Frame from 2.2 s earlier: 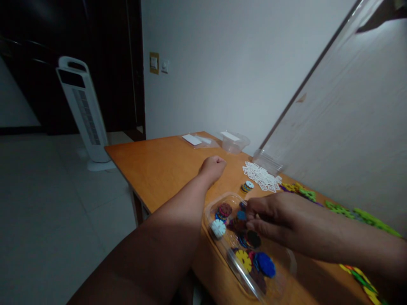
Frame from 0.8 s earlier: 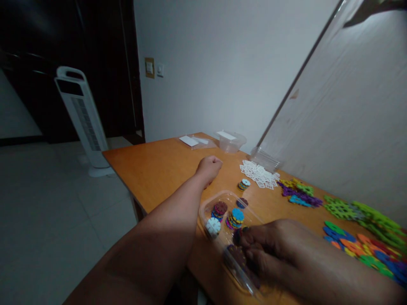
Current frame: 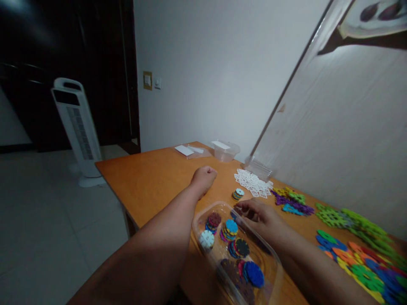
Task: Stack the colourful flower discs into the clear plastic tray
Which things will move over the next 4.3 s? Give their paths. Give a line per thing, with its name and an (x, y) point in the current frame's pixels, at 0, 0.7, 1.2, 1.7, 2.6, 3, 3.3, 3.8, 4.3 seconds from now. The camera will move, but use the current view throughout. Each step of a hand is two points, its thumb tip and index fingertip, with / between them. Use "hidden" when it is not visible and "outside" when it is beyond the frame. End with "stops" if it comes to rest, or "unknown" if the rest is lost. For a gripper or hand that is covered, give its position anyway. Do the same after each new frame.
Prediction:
brown flower disc: (238, 209) (240, 210) (244, 247) (231, 265) (228, 266) stops
light blue flower disc: hidden hidden (236, 214) (236, 214) (236, 214) (236, 214) (236, 212) (228, 217) (204, 238)
right hand: (238, 217)/(235, 210) (242, 217)/(237, 212) (254, 259)/(245, 259) (252, 283)/(235, 280) (252, 236)/(247, 239) (240, 217)/(237, 211) (237, 218)/(236, 215) (236, 224)/(229, 218) (226, 235)/(217, 231)

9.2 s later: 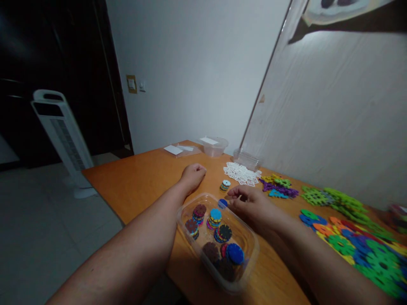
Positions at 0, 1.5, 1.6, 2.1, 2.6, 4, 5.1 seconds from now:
dark blue flower disc: (223, 202) (212, 203) (208, 205) (198, 212) (198, 212) (198, 212) hidden
dark blue flower disc: hidden hidden hidden hidden hidden (224, 204) (202, 210)
right hand: (231, 202)/(229, 201) (217, 208)/(215, 203) (213, 211)/(212, 206) (218, 207)/(211, 212) (213, 208)/(210, 215) (230, 208)/(226, 206) (209, 214)/(205, 209)

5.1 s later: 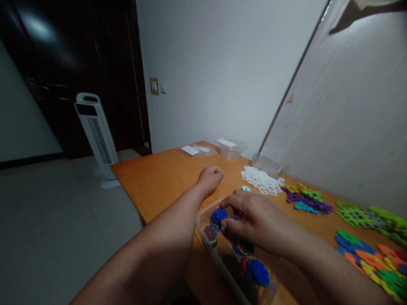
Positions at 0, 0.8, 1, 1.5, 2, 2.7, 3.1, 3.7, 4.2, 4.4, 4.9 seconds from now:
brown flower disc: hidden (243, 211) (243, 210) (231, 203) (217, 216) (217, 216) (217, 216) hidden hidden hidden hidden
black flower disc: hidden hidden hidden hidden hidden (242, 210) (245, 199) (220, 214) stops
brown flower disc: hidden hidden hidden hidden hidden hidden hidden hidden (242, 211) (242, 209) (243, 201)
right hand: (229, 222)/(224, 215) (243, 215)/(246, 215) (244, 216)/(246, 216) (238, 210)/(232, 204) (235, 208)/(231, 204) (247, 218)/(247, 217) (249, 206)/(244, 204) (228, 219)/(223, 212) (244, 212)/(245, 211) (242, 215)/(247, 215) (249, 208)/(248, 208)

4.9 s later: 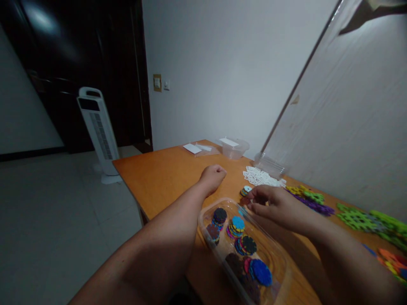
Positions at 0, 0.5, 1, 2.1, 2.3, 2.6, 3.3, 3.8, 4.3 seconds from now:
brown flower disc: (245, 201) (225, 210) (220, 214) stops
light blue flower disc: (242, 211) (242, 211) (242, 211) (219, 222) (215, 228) (212, 230) stops
right hand: (251, 208)/(250, 207) (231, 218)/(229, 214) (248, 210)/(247, 209) (221, 218)/(226, 213) (217, 222)/(223, 218) (224, 223)/(224, 222) (229, 232)/(217, 235) (242, 204)/(236, 205) (254, 189)/(253, 185)

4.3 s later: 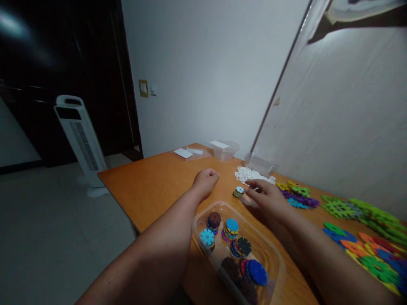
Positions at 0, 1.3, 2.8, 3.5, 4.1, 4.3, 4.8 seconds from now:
clear plastic tray: (238, 253) (234, 248) (225, 218) stops
white flower disc: (240, 190) (240, 190) (240, 190) (240, 190) (240, 186) (231, 196) (225, 201)
left hand: (218, 177)/(217, 181) (217, 175)/(216, 178) (201, 159)/(204, 164) (204, 159)/(207, 164) stops
right hand: (246, 190)/(245, 185) (247, 232)/(256, 238) (244, 194)/(242, 192) (243, 195)/(239, 193) (242, 191)/(239, 190) (237, 200)/(229, 196) (238, 192)/(232, 190)

